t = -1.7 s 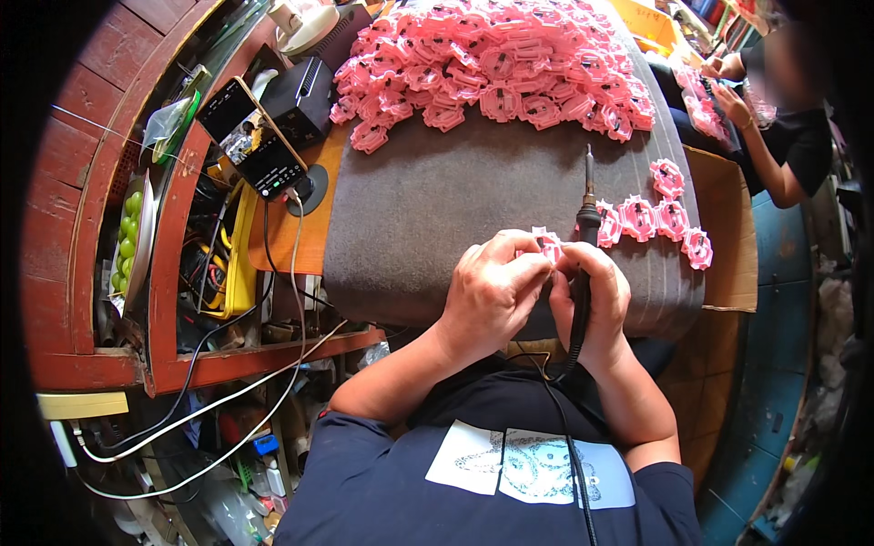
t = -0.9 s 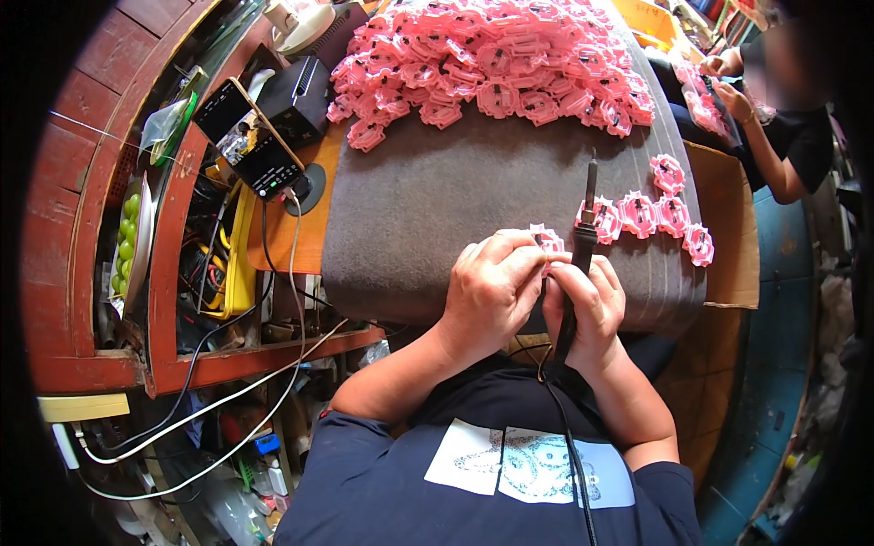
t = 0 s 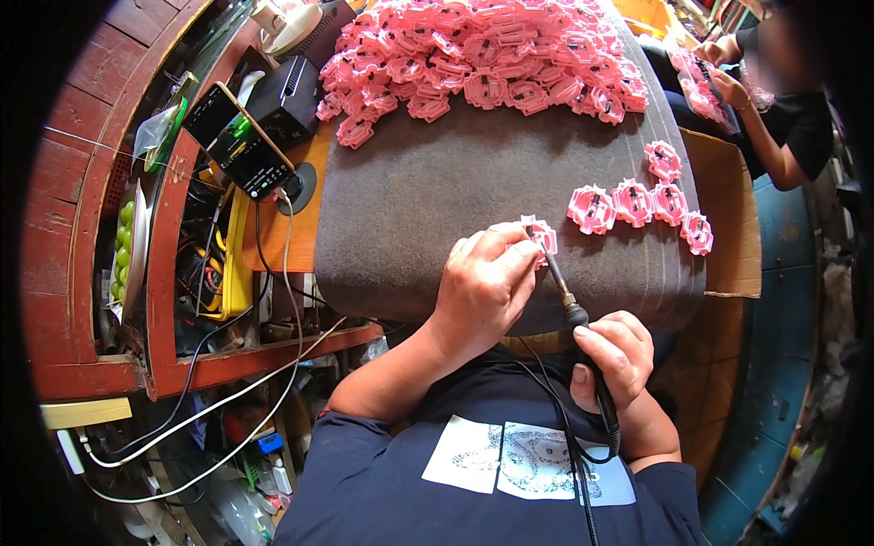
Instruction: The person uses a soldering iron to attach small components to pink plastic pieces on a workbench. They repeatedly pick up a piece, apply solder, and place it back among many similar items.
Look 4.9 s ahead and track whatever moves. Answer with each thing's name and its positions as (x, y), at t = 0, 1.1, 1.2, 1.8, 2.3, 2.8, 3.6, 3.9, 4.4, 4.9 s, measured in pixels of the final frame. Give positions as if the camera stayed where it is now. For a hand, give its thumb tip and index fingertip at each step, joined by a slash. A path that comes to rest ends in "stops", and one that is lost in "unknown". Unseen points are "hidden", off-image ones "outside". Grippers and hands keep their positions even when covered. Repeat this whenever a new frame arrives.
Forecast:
black soldering iron: (579, 322) (572, 322) (583, 326) (600, 241) (591, 245) (593, 246) (526, 204) (607, 178) (676, 136) (688, 98)
pink plastic piece: (591, 209) (591, 209) (591, 209) (591, 209) (591, 209) (591, 209) (592, 210) (618, 167) (618, 167) hidden
pink plastic piece: (632, 202) (632, 202) (632, 202) (632, 202) (632, 202) (632, 202) (632, 202) (658, 188) hidden hidden
pink plastic piece: (668, 203) (668, 203) (668, 203) (668, 203) (668, 203) (668, 203) (668, 203) (689, 199) hidden hidden
left hand: (532, 268)/(536, 250) (531, 267)/(537, 250) (530, 266)/(536, 249) (531, 268)/(536, 249) (530, 268)/(537, 250) (530, 268)/(536, 251) (480, 266)/(476, 250) (489, 267)/(490, 255) (513, 253)/(522, 229) (624, 152)/(638, 123)
right hand: (570, 359)/(578, 330) (571, 356)/(576, 330) (577, 359)/(585, 333) (571, 284)/(578, 258) (569, 283)/(568, 261) (568, 286)/(567, 263) (518, 258)/(514, 226) (598, 231)/(595, 191) (640, 184)/(664, 138) (660, 134)/(679, 95)

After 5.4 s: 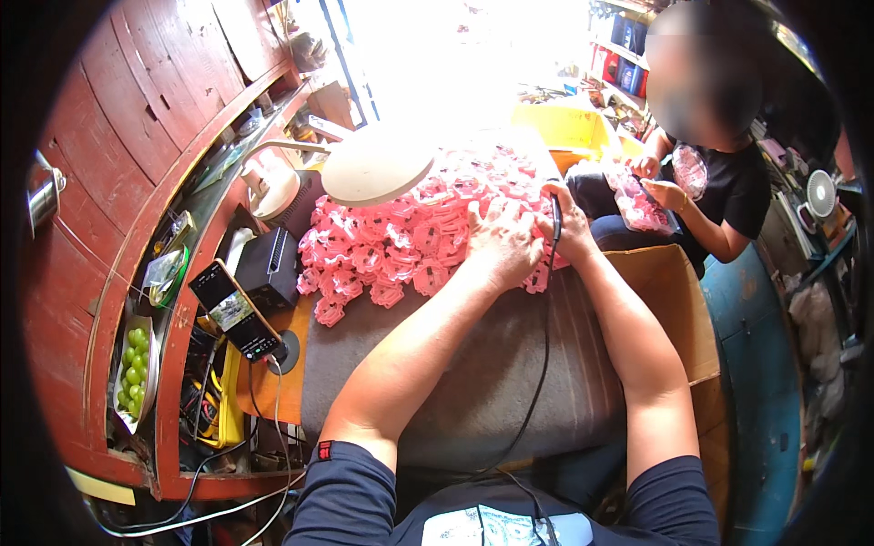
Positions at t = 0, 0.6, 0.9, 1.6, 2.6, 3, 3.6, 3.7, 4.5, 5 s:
black soldering iron: (556, 212) (541, 248) (524, 290) (539, 310) (595, 331) (545, 355) (522, 374) (515, 374) (515, 378) (464, 393)
bunch of pink plastic pieces: (512, 232) (496, 287) (472, 324) (472, 352) stops
pink plastic piece: hidden hidden hidden (485, 409) (485, 409) (485, 409) (485, 409) (485, 409) (488, 406) (469, 399)
left hand: (535, 244)/(526, 220) (519, 310)/(514, 285) (498, 360)/(495, 336) (444, 334)/(444, 292) (427, 382)/(434, 363) (393, 397)/(391, 386) (379, 426)/(379, 415) (375, 427)/(375, 415) (403, 384)/(409, 367) (390, 380)/(397, 363)
right hand: (534, 222)/(545, 189) (523, 285)/(530, 242) (505, 331)/(510, 285) (515, 353)/(526, 306) (558, 376)/(577, 339) (527, 399)/(527, 364) (504, 423)/(500, 391) (503, 424)/(498, 391) (492, 426)/(496, 395) (459, 440)/(447, 415)

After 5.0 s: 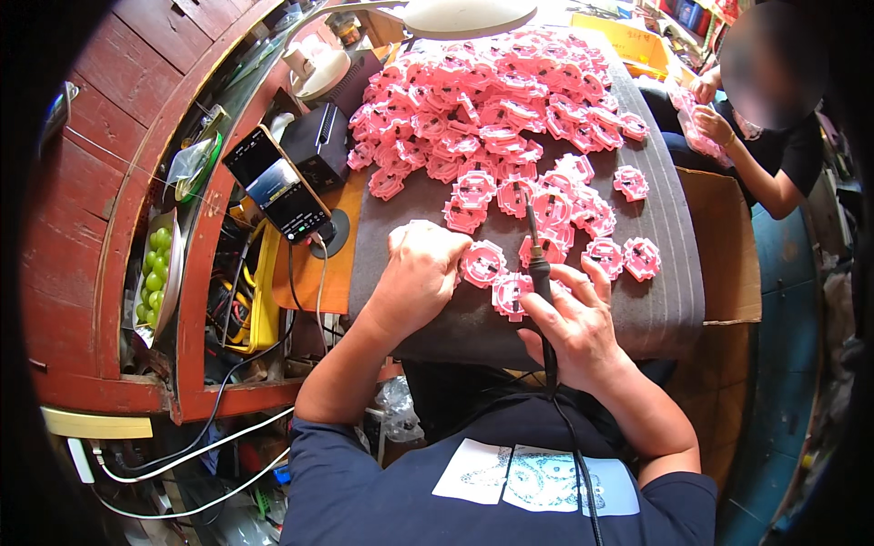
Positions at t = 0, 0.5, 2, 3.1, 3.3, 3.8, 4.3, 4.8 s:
black soldering iron: (541, 276) (548, 258) (651, 197) (638, 174) (641, 170) (652, 166) (656, 127) (658, 150)
bunch of pink plastic pieces: (546, 224) (546, 224) (565, 234) (572, 233) (573, 232) (574, 232) (567, 230) (567, 230)
pink plastic piece: (513, 295) (516, 319) stops
pink plastic piece: (548, 282) (526, 275) (571, 298) stops
left hand: (455, 259)/(465, 240) (474, 277)/(483, 257) (563, 213)/(573, 194) (583, 218)/(588, 201) (582, 207)/(588, 194) (579, 195)/(588, 182) (604, 155)/(608, 152) (554, 172)/(561, 172)
right hand: (529, 332)/(522, 298) (528, 321)/(533, 274) (614, 248)/(637, 199) (630, 211)/(627, 176) (643, 202)/(632, 169) (646, 197)/(640, 167) (651, 161)/(650, 123) (653, 181)/(652, 150)

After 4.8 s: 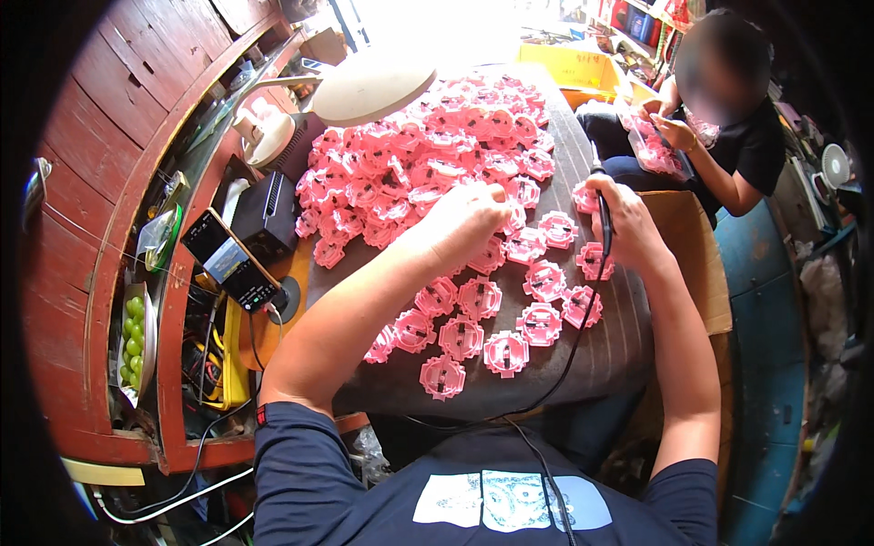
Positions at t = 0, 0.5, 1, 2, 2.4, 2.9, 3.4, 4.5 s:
black soldering iron: (599, 184) (609, 220) (624, 218) (637, 367) (667, 411) (660, 434) (639, 461) (646, 451)
pink plastic piece: (441, 377) (441, 377) (441, 377) hidden hidden hidden (502, 405) (446, 480)
left hand: (491, 223)/(499, 223) (509, 214)/(521, 206) (460, 191)/(479, 186) (495, 432)/(503, 410) (474, 413)/(482, 401) (481, 419)/(482, 407) (497, 399)/(486, 397) (445, 479)/(451, 445)
right hand: (597, 217)/(593, 186) (598, 260)/(596, 226) (608, 261)/(614, 225) (597, 414)/(625, 376) (618, 448)/(653, 417) (614, 450)/(650, 435) (588, 475)/(626, 461) (613, 462)/(637, 449)

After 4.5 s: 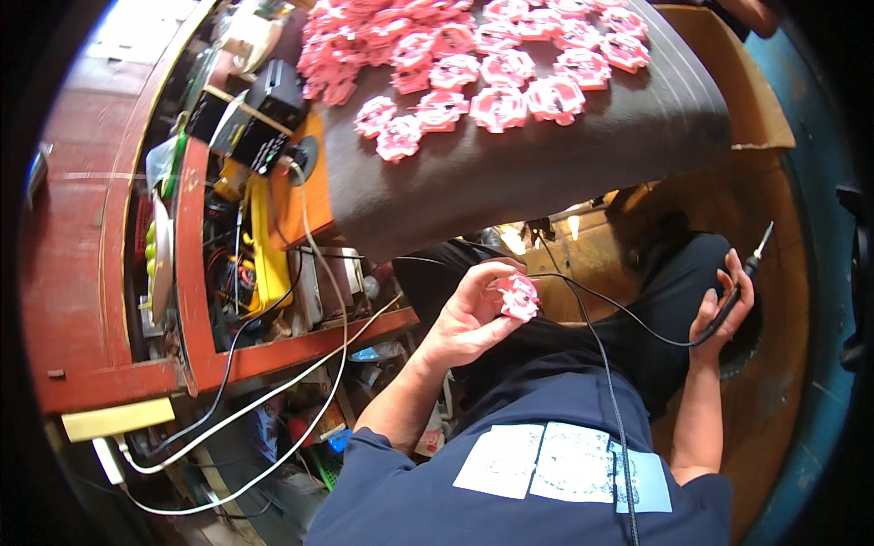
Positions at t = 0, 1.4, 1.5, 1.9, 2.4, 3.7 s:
black soldering iron: (747, 273) (750, 269) (744, 283) (725, 306) (792, 266) (736, 25)
pink plastic piece: (518, 296) (706, 272) (704, 281) (694, 295) (750, 262) hidden
left hand: (521, 326)/(519, 271) (547, 294)/(544, 286) (548, 287)/(541, 277) (551, 280)/(547, 275) (557, 326)/(555, 317) (386, 63)/(388, 45)
right hand: (713, 293)/(737, 271) (690, 294)/(741, 277) (688, 300)/(740, 283) (682, 305)/(713, 299) (724, 278)/(779, 267) (738, 68)/(732, 46)

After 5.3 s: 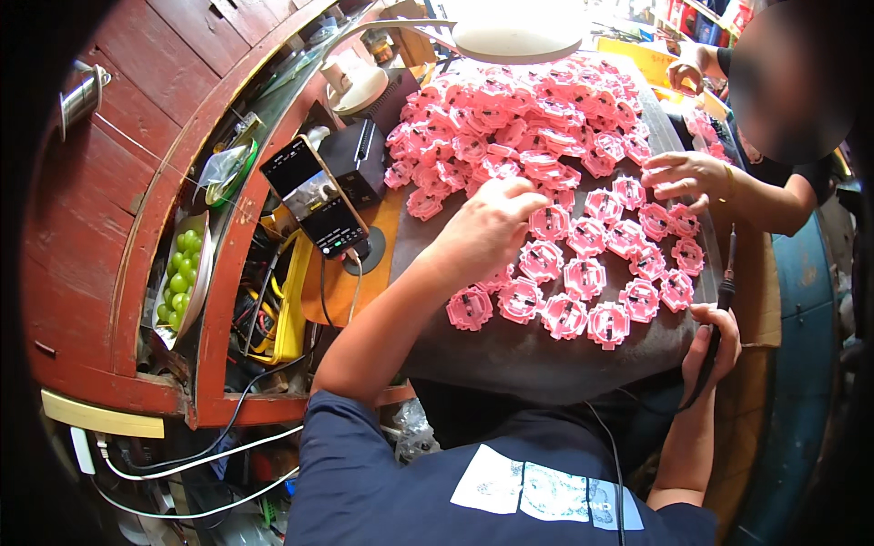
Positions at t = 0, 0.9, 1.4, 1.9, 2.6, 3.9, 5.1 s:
black soldering iron: (725, 296) (724, 297) (724, 296) (724, 298) (728, 297) (762, 304) (765, 289)
pink plastic piece: (470, 307) (470, 307) (470, 307) (470, 307) (416, 312) (497, 282) hidden
left hand: (528, 226)/(543, 207) (493, 226)/(513, 217) (525, 233)/(552, 215) (539, 184)/(541, 181) (398, 306)/(401, 299) (480, 412)/(479, 406) (497, 435)/(497, 430)
right hand: (703, 325)/(710, 310) (700, 328)/(710, 313) (701, 328)/(709, 312) (701, 328)/(710, 312) (707, 328)/(716, 308) (750, 295)/(752, 277) (757, 274)/(757, 255)

